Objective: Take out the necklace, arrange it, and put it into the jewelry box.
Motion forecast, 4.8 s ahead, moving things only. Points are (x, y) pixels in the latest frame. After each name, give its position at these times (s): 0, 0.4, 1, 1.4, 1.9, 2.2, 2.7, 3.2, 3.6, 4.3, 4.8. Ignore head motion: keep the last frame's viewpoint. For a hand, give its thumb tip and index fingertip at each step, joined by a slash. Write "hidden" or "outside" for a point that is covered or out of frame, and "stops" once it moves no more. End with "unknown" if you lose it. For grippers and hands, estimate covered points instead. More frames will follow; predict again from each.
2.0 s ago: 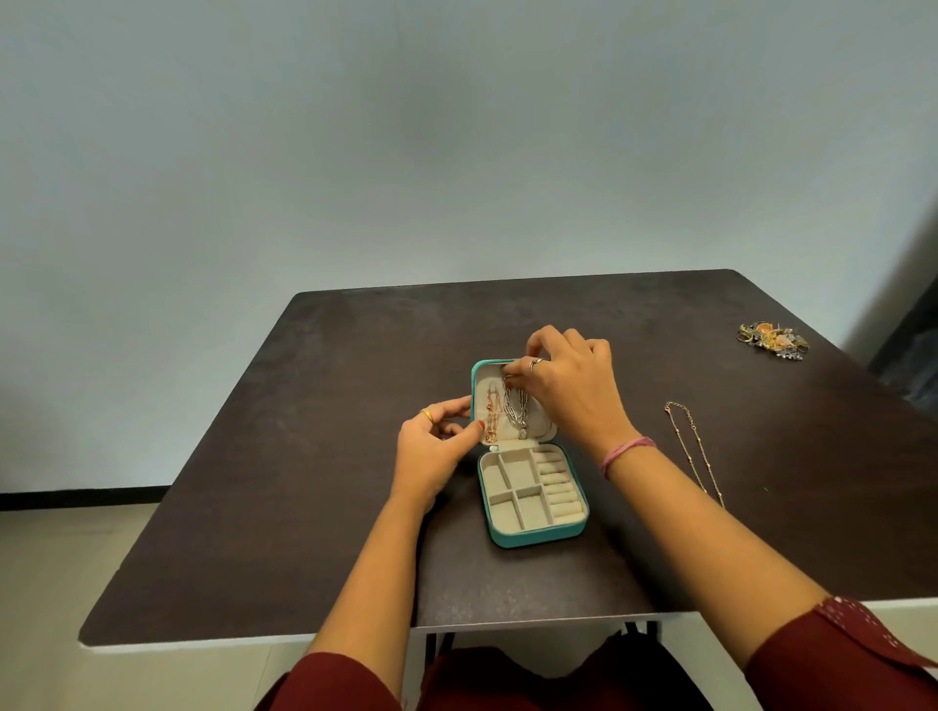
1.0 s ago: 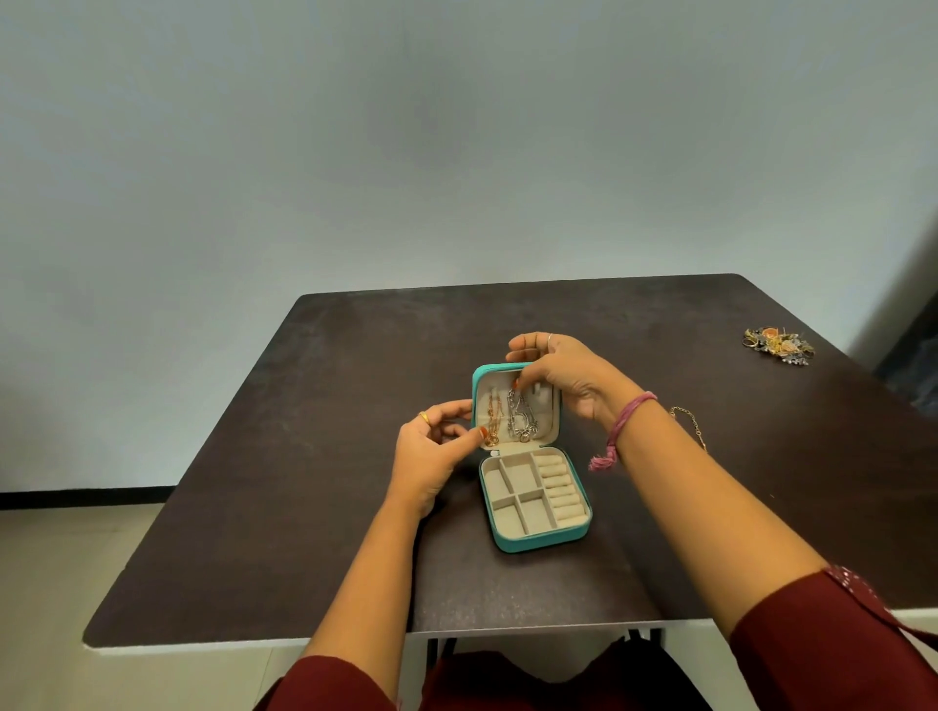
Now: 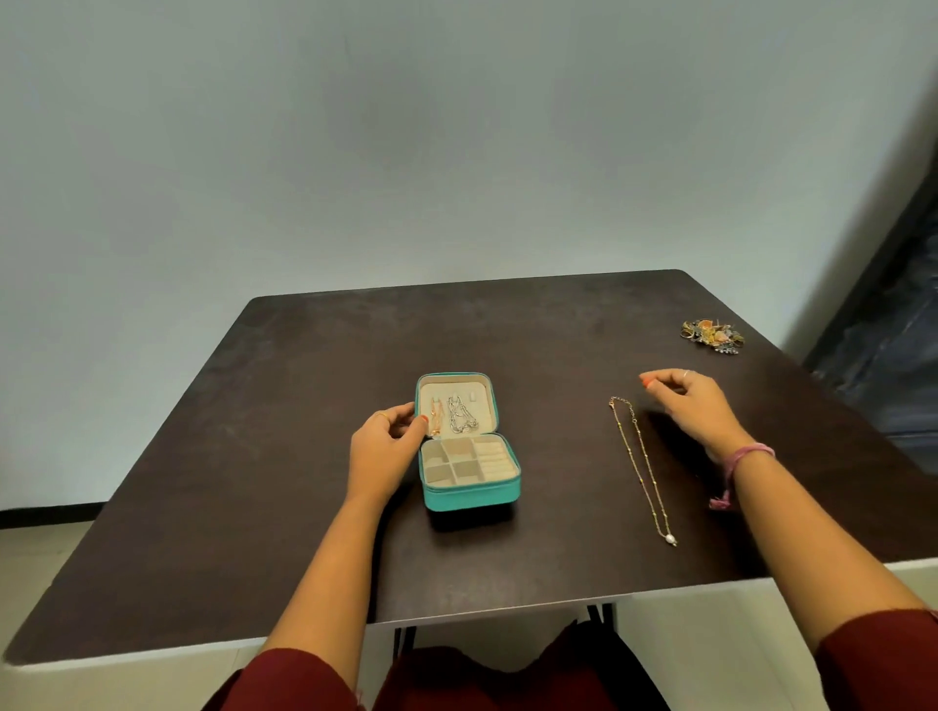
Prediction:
gold necklace with pearl pendant: (642, 469) (640, 470) (631, 447) (588, 379) (610, 377) (617, 412) (585, 417) (590, 411) (551, 362) (554, 413) (558, 407)
left hand: (421, 416)/(414, 402) (408, 406)/(405, 398) (474, 324)/(481, 306) (590, 257)/(629, 299) (587, 260)/(635, 270) (536, 200)/(579, 205) (553, 261)/(582, 256) (543, 278)/(570, 328) (496, 254)/(543, 243) (538, 297)/(567, 337) (550, 304)/(585, 410)
right hand: (648, 386)/(638, 380) (622, 393)/(618, 395) (621, 346)/(614, 356) (616, 252)/(610, 264) (626, 239)/(615, 247) (589, 301)/(558, 305) (543, 324)/(532, 330) (580, 267)/(581, 291) (557, 341)/(540, 337) (549, 369)/(542, 380) (597, 359)/(551, 343)

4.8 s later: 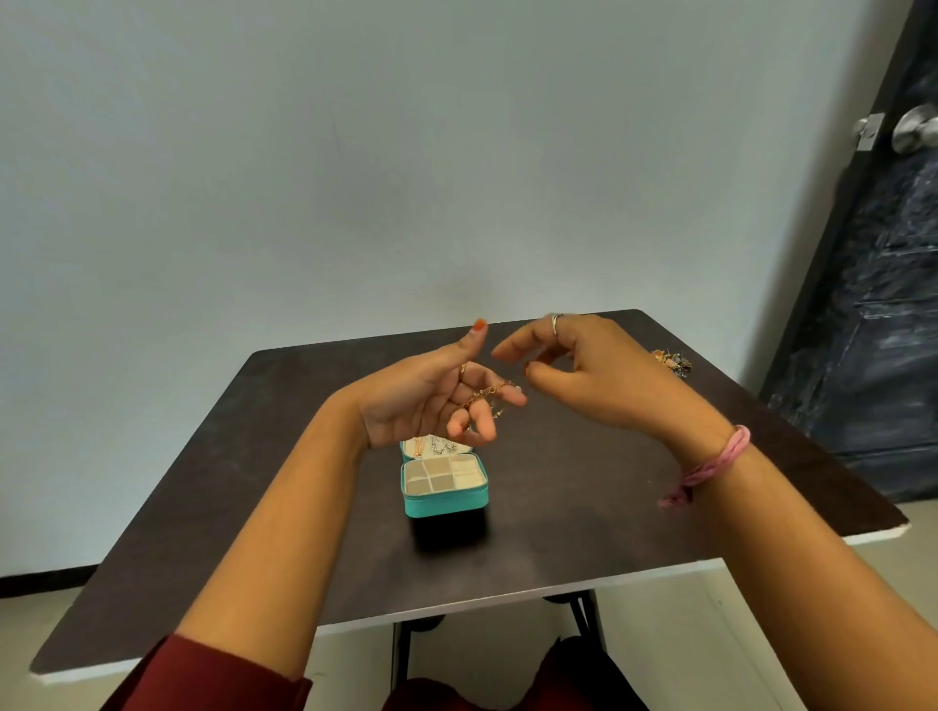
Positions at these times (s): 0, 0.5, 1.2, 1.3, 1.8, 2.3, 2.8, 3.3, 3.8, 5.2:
gold necklace with pearl pendant: (491, 399) (469, 412) (453, 382) (453, 380) (454, 369) (458, 359) (460, 396) (457, 430) stops
left hand: (484, 327)/(522, 408) (485, 313)/(501, 437) (432, 316)/(470, 358) (425, 316)/(473, 358) (427, 300)/(434, 367) (406, 358)/(417, 359) (400, 430)/(394, 428) (398, 437)/(402, 429) stops
right hand: (524, 367)/(489, 356) (470, 398)/(468, 395) (476, 367)/(471, 370) (483, 353)/(475, 350) (449, 347)/(439, 340) (450, 329)/(443, 327) (462, 373)/(452, 371) (456, 413)/(453, 403) (453, 401)/(449, 395) (452, 408)/(435, 383)

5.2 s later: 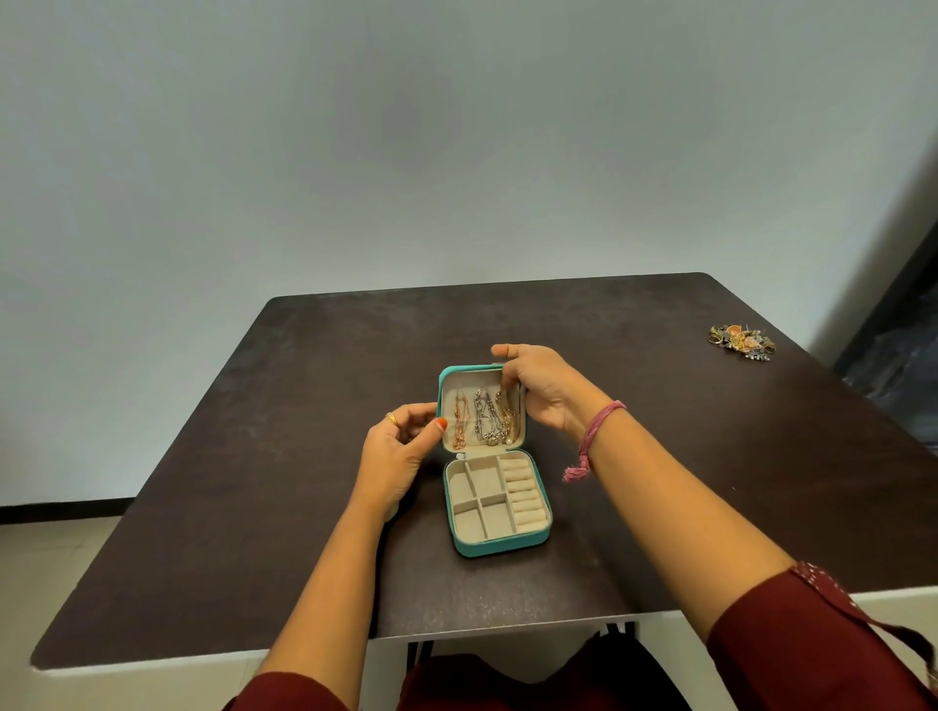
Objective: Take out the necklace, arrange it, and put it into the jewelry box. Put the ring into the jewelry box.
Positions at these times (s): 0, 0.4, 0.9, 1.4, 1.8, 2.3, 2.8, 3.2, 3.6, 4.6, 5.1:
pile of mixed jewelry: (742, 342) (742, 342) (742, 342) (742, 342) (742, 342) (737, 334) (718, 368) (700, 399) (716, 438) (724, 439) (724, 439)
gold ring: hidden hidden hidden hidden hidden hidden hidden hidden hidden (685, 450) (678, 470)
left hand: (440, 421)/(444, 410) (440, 417)/(436, 402) (430, 411)/(432, 410) (589, 338)/(581, 318) (692, 406)/(649, 362) (703, 402)/(652, 353) (699, 404)/(651, 361) (696, 415)/(677, 383) (713, 474)/(685, 427) (699, 468)/(675, 442) (663, 500)/(655, 469)
right hand: (505, 387)/(485, 355) (547, 398)/(547, 381) (576, 423)/(570, 409) (730, 406)/(722, 383) (751, 381)/(795, 348) (719, 325)/(743, 302) (710, 343)/(701, 333) (700, 399)/(685, 378) (742, 416)/(724, 387) (842, 478)/(801, 453) (711, 477)/(702, 456)

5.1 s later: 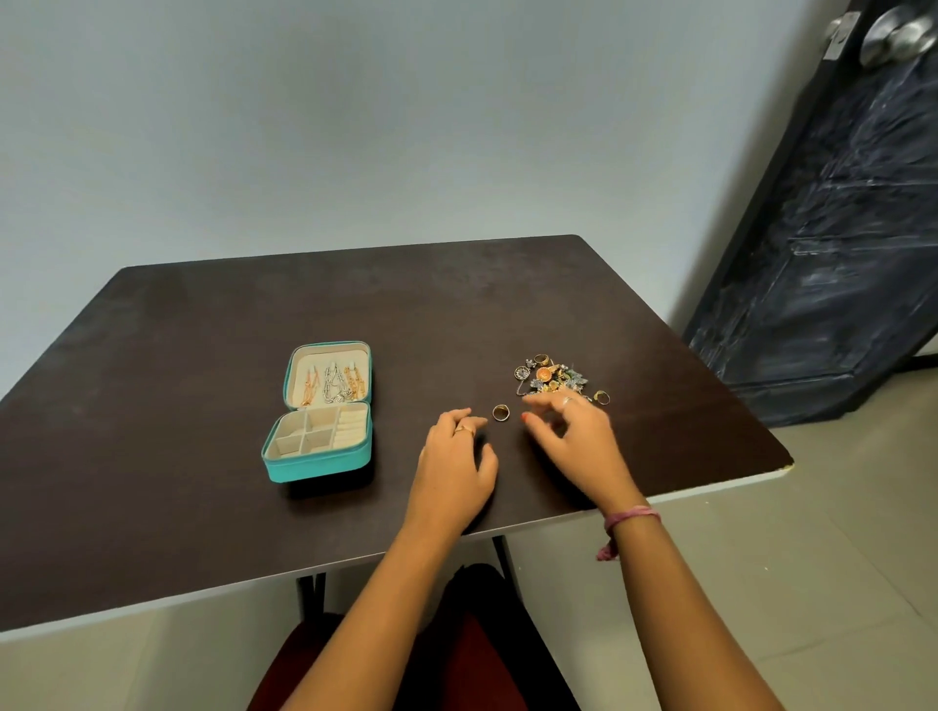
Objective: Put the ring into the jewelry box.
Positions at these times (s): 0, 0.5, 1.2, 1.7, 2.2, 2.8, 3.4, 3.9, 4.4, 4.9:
gold ring: (501, 412) (494, 409) (412, 376) stops
gold ring: (601, 397) (601, 397) (601, 397) (601, 397) (599, 397) (571, 365) (417, 396) stops
gold ring: (542, 361) (542, 361) (542, 361) (542, 361) (542, 361) (542, 361) (542, 361) (542, 361) (542, 359) (529, 341)
left hand: (485, 439)/(484, 413) (440, 450)/(454, 441) stops
right hand: (529, 415)/(523, 398) (494, 409)/(494, 404) (415, 384)/(413, 372) (431, 394)/(426, 370) (598, 376)/(617, 416) (568, 363)/(570, 367) (425, 395)/(419, 393) (536, 348)/(523, 349) (544, 351)/(539, 353) (528, 331)/(531, 339)

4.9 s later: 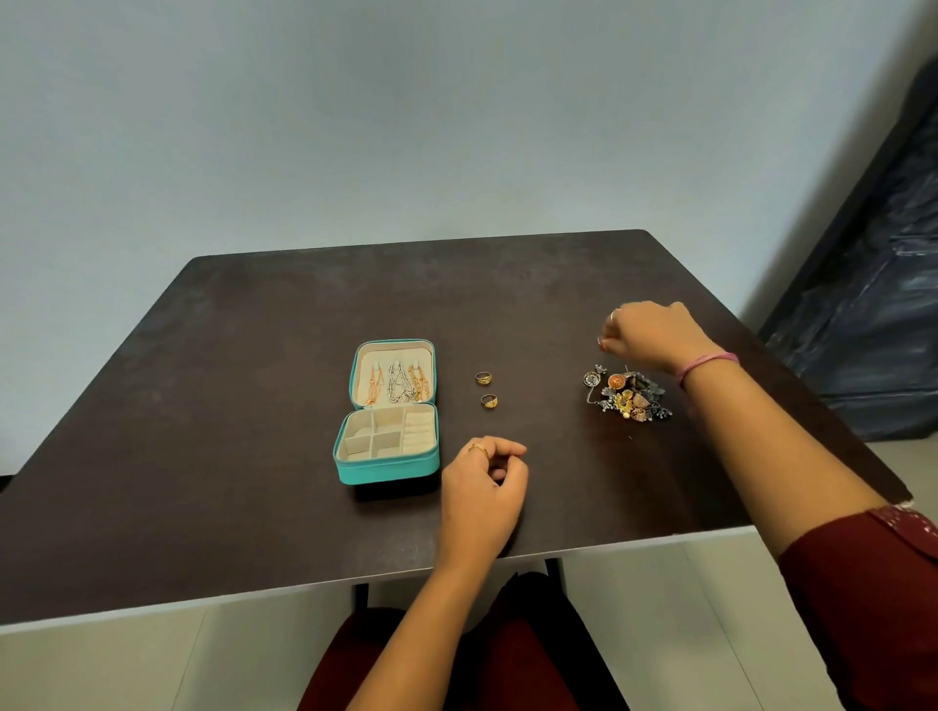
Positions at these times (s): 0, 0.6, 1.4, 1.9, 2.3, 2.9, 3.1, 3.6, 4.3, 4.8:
teal jewelry box: (390, 412) (390, 412) (390, 412) (390, 412) (390, 412) (390, 412) (390, 412) (390, 412) (391, 415) (401, 428)
gold ring: (602, 344) (484, 432) stops
gold ring: hidden hidden (596, 367) (605, 354) (546, 400) (509, 446) (504, 448) stops
left hand: (514, 459)/(528, 450) (515, 460)/(527, 452) (521, 462)/(537, 457) (521, 462)/(537, 457) (519, 468)/(533, 461) (487, 495)/(504, 488) (491, 497)/(508, 490) (482, 489)/(500, 481) (409, 475)/(361, 412) (418, 511)/(364, 439)
right hand: (602, 334)/(604, 343) (479, 423)/(487, 424) (594, 357)/(590, 361) (607, 341)/(602, 350) (549, 388)/(545, 392) (507, 454)/(497, 442) (504, 453)/(486, 436) (519, 453)/(505, 422) (529, 455)/(515, 441) (504, 460)/(495, 441)

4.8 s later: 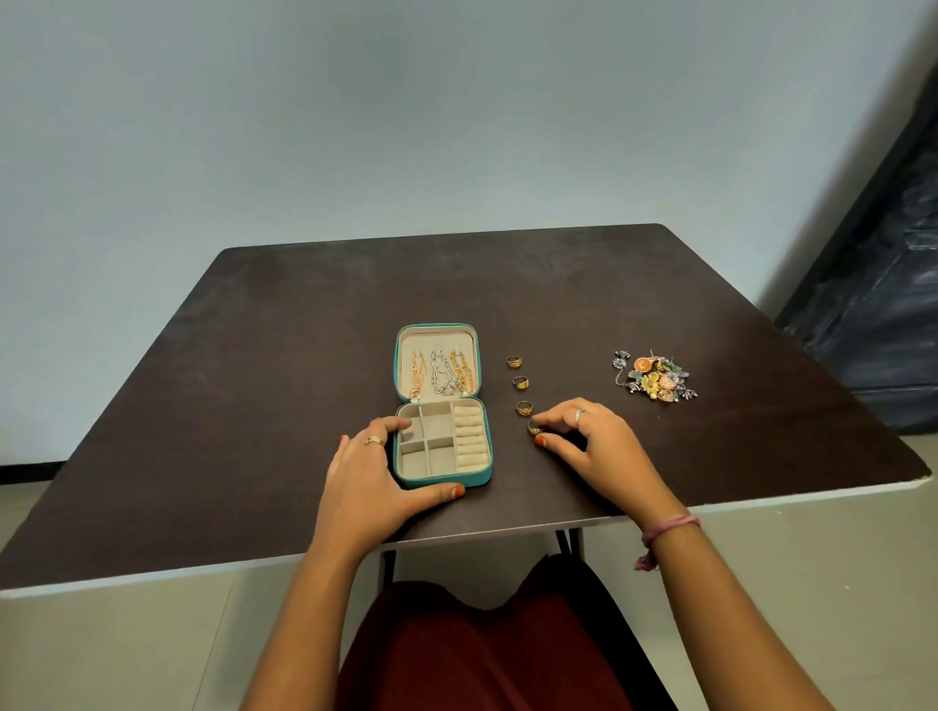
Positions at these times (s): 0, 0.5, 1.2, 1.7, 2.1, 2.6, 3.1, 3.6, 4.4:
gold ring: (522, 383) (522, 383) (522, 383) (522, 383) hidden hidden hidden (519, 383) (465, 439)
gold ring: (525, 409) hidden hidden (521, 408) (488, 393) (468, 424) stops
gold ring: (535, 430) (473, 400) (465, 413) stops
right hand: (539, 435)/(529, 418) (478, 399)/(470, 395) (463, 407)/(455, 404) (524, 408)/(520, 393) (492, 392)/(487, 393) (466, 411)/(459, 411) (467, 402)/(457, 402) (520, 386)/(516, 371) (465, 432)/(457, 433)

